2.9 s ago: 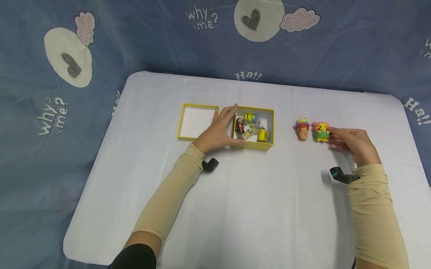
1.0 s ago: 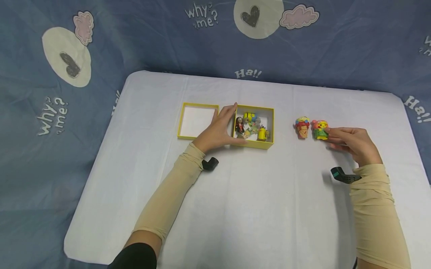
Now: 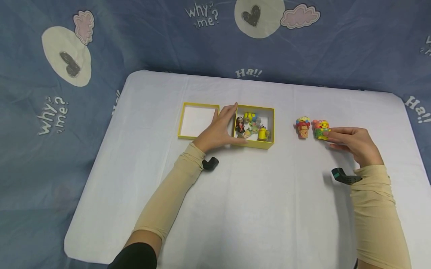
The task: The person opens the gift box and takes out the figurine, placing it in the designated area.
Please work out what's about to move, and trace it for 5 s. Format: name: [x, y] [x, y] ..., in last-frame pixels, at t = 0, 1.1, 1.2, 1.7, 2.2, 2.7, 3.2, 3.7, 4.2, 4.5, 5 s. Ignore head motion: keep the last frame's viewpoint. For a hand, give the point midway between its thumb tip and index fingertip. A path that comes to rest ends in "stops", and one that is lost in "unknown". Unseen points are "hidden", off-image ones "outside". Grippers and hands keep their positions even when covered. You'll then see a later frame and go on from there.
right hand: [317, 133] [321, 128] [321, 127] [312, 123] [294, 123] [276, 124] [260, 128] [253, 133] [253, 134] [250, 132] [249, 130]

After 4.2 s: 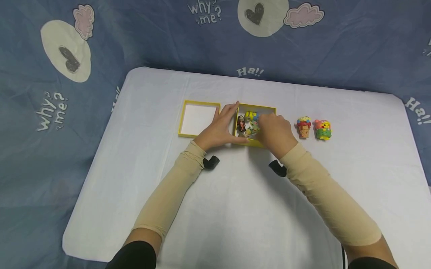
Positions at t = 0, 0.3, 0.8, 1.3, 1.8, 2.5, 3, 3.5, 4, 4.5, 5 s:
right hand: [253, 134] [250, 132] [249, 130] [248, 129] [250, 130] [248, 131] [249, 130] [252, 134] [249, 131] [252, 125] [256, 120]

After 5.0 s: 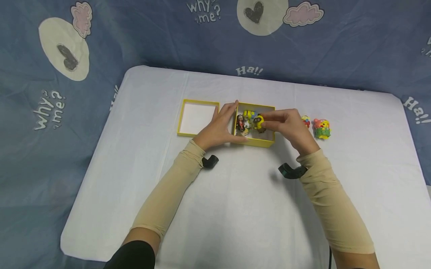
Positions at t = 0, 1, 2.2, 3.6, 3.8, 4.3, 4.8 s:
yellow minion figurine with dark goggles: [259, 123] [269, 119] [297, 123] [330, 125] [334, 126] [341, 128] [341, 132]
right hand: [254, 120] [265, 116] [292, 119] [328, 123] [332, 123] [338, 125] [337, 129]

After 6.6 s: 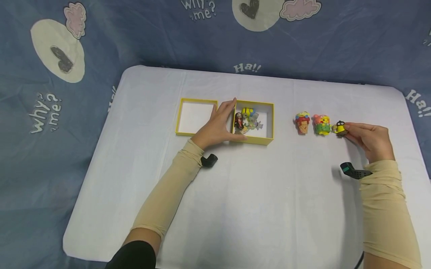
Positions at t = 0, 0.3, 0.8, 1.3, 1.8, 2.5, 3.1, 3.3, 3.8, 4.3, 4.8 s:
right hand: [336, 125] [335, 125] [334, 125] [336, 125] [338, 121] [317, 117] [303, 118] [296, 118] [283, 118] [270, 119] [259, 119]

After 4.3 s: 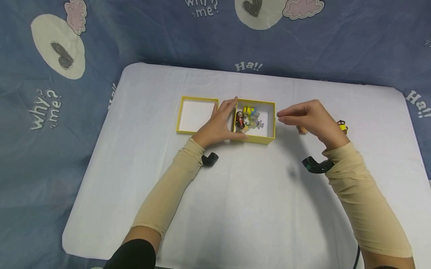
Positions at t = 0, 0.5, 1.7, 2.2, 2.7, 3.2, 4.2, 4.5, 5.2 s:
right hand: [272, 118] [260, 118] [249, 123] [248, 122] [247, 122] [247, 122] [247, 123] [248, 122] [251, 121]

